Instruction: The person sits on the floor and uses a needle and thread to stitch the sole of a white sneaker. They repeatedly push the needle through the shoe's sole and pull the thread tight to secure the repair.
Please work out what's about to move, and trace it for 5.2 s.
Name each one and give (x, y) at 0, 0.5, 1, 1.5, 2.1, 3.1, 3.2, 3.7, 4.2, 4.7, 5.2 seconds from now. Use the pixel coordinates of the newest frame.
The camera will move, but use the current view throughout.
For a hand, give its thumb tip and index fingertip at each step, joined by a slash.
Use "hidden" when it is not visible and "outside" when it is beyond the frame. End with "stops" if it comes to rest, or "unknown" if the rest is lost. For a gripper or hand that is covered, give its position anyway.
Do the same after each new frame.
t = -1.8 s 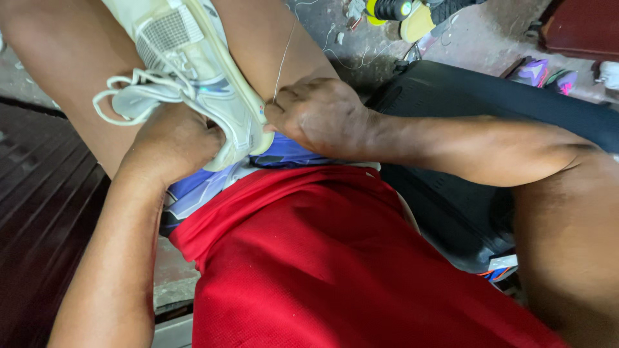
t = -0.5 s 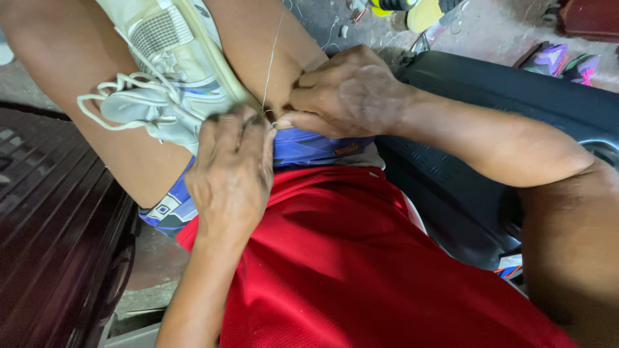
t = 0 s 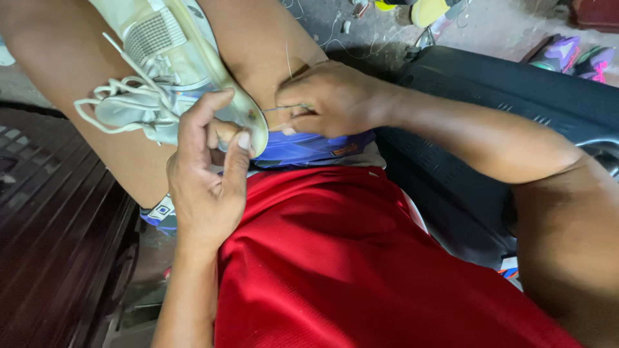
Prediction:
white sneaker: (179, 68) (176, 67) (177, 67) (171, 69) (167, 75) (177, 76) (175, 74) (179, 78) (177, 80) (174, 73) (175, 81)
stitching awl: (300, 107) (276, 124) hidden hidden (286, 141) (268, 130) (266, 127) (261, 124) (255, 121) (293, 93) (247, 118)
white thread: (277, 126) (266, 140) (314, 84) (277, 92) (290, 79) (146, 149) (129, 139) (275, 117) (297, 78) (268, 71) (277, 66)
left hand: (243, 137)/(223, 96) (273, 152)/(224, 65) (286, 159)/(219, 63) (275, 147)/(202, 57) (215, 153)/(191, 113) (108, 164)/(101, 179) (131, 159)/(126, 161) (204, 147)/(198, 145) (176, 132)/(166, 155) (186, 142)/(184, 144) (206, 149)/(176, 174)
right hand: (288, 131)/(288, 116) (269, 140)/(270, 130) (380, 17)/(383, 4) (331, 65)/(321, 39) (272, 152)/(245, 116) (245, 158)/(229, 109) (246, 158)/(229, 106) (298, 153)/(260, 78) (252, 158)/(242, 95) (264, 107)/(285, 104) (220, 121)/(245, 128)

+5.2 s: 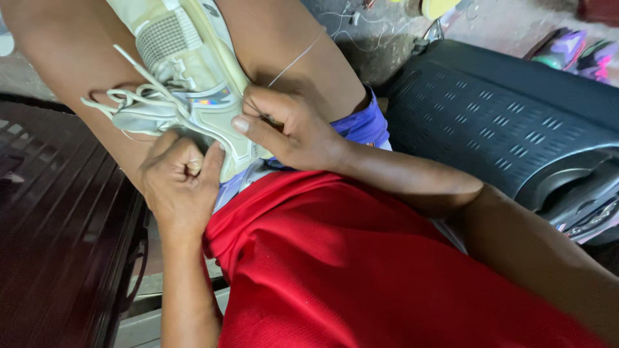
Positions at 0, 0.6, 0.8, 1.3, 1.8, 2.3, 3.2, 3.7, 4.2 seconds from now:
white sneaker: (192, 75) (200, 75) (194, 76) (203, 73) (193, 66) (199, 66) (196, 69) (198, 71) (208, 68)
stitching awl: (266, 117) (278, 99) (279, 94) (282, 78) (329, 66) (295, 128) (271, 118) hidden hidden
white thread: (295, 61) (303, 58) (301, 54) (309, 49) (275, 57) (279, 60) stops
left hand: (220, 145)/(189, 171) (204, 151)/(178, 181) (209, 150)/(181, 179) (165, 170)/(160, 175) (217, 145)/(188, 143) (236, 131)/(230, 121) (245, 129)/(236, 126) (246, 124)/(237, 124) (251, 127)/(235, 142)
right hand: (238, 120)/(262, 127) (252, 100)/(273, 113) (260, 96)/(277, 115) (272, 81)/(278, 101) (308, 66)/(297, 45) (289, 134)/(271, 124) (290, 135)/(282, 129) (281, 136)/(276, 125) (281, 138)/(268, 122)

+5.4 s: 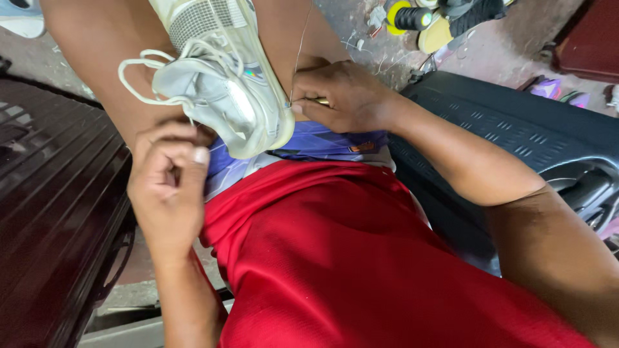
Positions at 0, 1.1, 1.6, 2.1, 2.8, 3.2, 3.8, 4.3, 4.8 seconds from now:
white sneaker: (221, 60) (223, 57) (219, 60) (224, 59) (230, 57) (232, 47) (222, 48) (232, 44) (228, 41)
stitching awl: (311, 101) hidden hidden hidden (321, 99) (332, 95) (321, 94) (357, 85) (290, 103)
white thread: (299, 53) (292, 53) (288, 59) (291, 55) (298, 71) (290, 100) (285, 88) (303, 120) (317, 43)
left hand: (201, 152)/(196, 156) (234, 118)/(231, 128) (235, 119)/(234, 111) (245, 122)/(234, 115) (246, 115)/(242, 105) (260, 136)/(249, 123) (277, 110)/(270, 115) (277, 132)/(275, 61) (307, 137)/(269, 43)
right hand: (299, 110)/(302, 101) (301, 121)/(297, 109) (301, 120)/(294, 106) (296, 120)/(302, 108) (319, 103)/(337, 84) (322, 109)/(332, 93) (303, 129)/(317, 105) (335, 119)/(338, 115) (294, 119)/(300, 107)

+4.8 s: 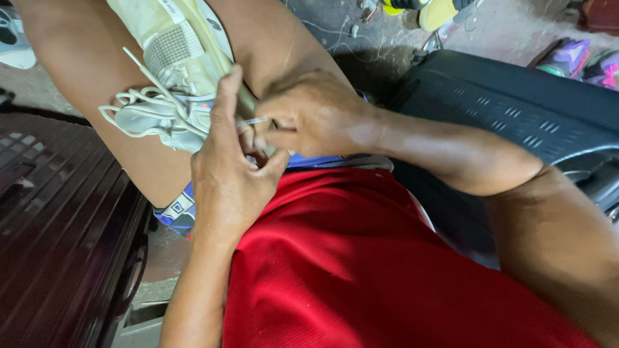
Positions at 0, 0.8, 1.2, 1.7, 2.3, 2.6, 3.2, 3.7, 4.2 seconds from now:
white sneaker: (189, 72) (193, 77) (193, 72) (199, 75) (190, 78) (187, 86) (186, 90) (181, 86) (180, 86)
stitching awl: (266, 121) hidden hidden (300, 120) (268, 113) (270, 110) (275, 102) (289, 119) (247, 116)
white thread: (288, 53) (298, 83) (270, 139) (283, 72) (178, 142) (171, 149) (269, 93) (267, 58) (265, 64)
left hand: (287, 153)/(229, 70) (291, 153)/(227, 63) (295, 137)/(217, 56) (203, 151)/(201, 143) (134, 160)/(135, 195) (111, 167)/(92, 171) (209, 154)/(203, 157) (197, 157)/(182, 160) (212, 156)/(203, 161)
right hand: (272, 137)/(277, 123) (400, 48)/(390, 22) (306, 130)/(283, 101) (295, 148)/(279, 106) (241, 141)/(235, 98) (229, 149)/(219, 97) (285, 156)/(251, 81) (265, 137)/(273, 130) (220, 125)/(235, 132)

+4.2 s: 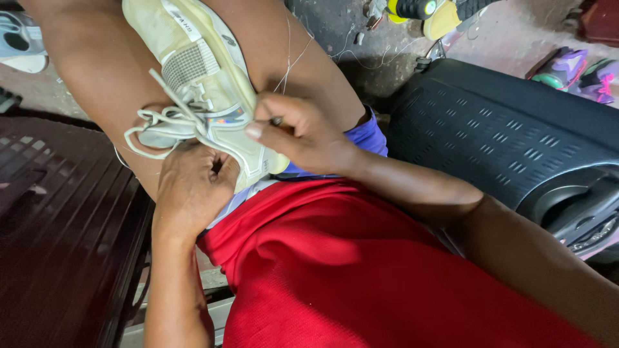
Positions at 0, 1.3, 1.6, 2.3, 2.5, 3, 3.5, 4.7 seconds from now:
white sneaker: (211, 89) (205, 91) (204, 91) (205, 91) (205, 89) (204, 93) (210, 94) (223, 96)
stitching awl: (278, 121) (283, 145) (275, 144) (270, 134) (266, 135) hidden hidden (305, 132)
white thread: (288, 66) (279, 72) (279, 72) (279, 72) (279, 72) (279, 72) (279, 72) (171, 167)
left hand: (237, 158)/(227, 162) (242, 152)/(238, 142) (242, 150)/(237, 140) (249, 145)/(238, 135) (250, 143)/(239, 135) (247, 140)/(237, 132) (251, 143)/(242, 134) (173, 203)/(156, 193)
right hand: (252, 129)/(264, 136) (295, 145)/(274, 137) (294, 147)/(271, 139) (285, 141)/(281, 136) (283, 141)/(281, 137) (281, 147)/(272, 136) (278, 151)/(273, 139) (300, 143)/(304, 132)

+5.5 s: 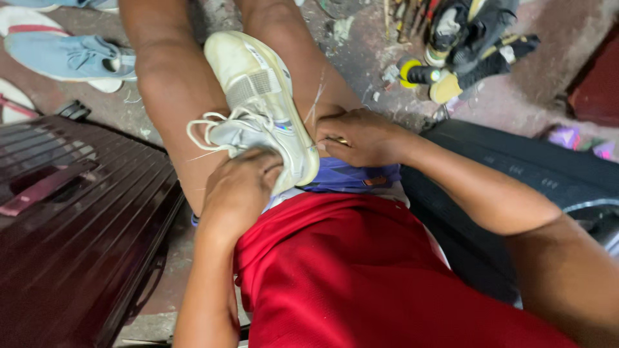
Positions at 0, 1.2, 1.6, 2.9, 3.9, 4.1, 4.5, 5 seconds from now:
white sneaker: (263, 106) (266, 111) (258, 113) (258, 112) (271, 114) (272, 113) (269, 109) (282, 104)
stitching awl: (337, 140) (329, 146) hidden hidden (360, 123) (351, 133) stops
white thread: (208, 155) (314, 104) (308, 106) (309, 104) (331, 138) (318, 139) (323, 146) (322, 153)
left hand: (277, 168)/(276, 159) (276, 150)/(275, 153) (267, 165)/(266, 171) (273, 162)/(269, 151) (269, 155)/(269, 149) (276, 171)/(269, 164) (328, 148)/(325, 145) (312, 149)/(308, 109)
right hand: (323, 150)/(328, 144) (321, 156)/(319, 148) (322, 157)/(323, 149) (311, 161)/(316, 145) (349, 130)/(370, 122) (341, 148)/(356, 133) (338, 149)/(352, 140) (333, 158)/(335, 140)

